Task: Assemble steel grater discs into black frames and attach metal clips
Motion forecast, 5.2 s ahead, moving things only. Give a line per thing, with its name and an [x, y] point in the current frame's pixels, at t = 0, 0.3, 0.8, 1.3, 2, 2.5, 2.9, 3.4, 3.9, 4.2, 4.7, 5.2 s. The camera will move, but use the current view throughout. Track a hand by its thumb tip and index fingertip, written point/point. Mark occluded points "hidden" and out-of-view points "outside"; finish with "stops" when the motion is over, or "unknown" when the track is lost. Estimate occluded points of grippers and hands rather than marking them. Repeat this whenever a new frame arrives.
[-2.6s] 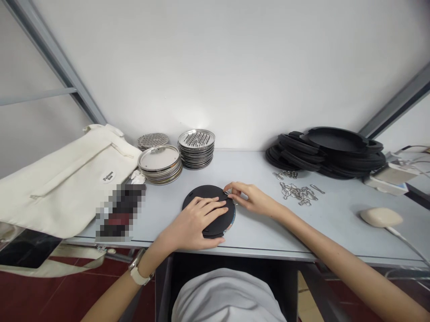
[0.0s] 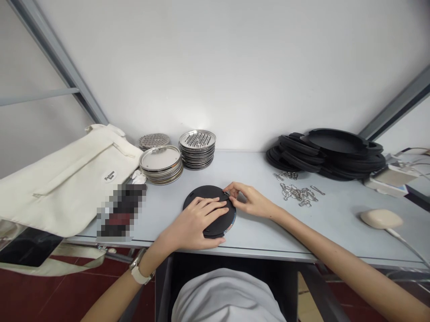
right hand: [231, 199]/[225, 193] [231, 198]/[225, 194] [231, 197]/[225, 194] [231, 198]/[225, 194] [231, 198]/[225, 194] [231, 199]/[225, 194] [231, 196]/[226, 192] [232, 193]/[226, 196] [233, 191]/[230, 192] [231, 192]/[228, 195] [230, 193]/[223, 191] [230, 198]/[225, 193]

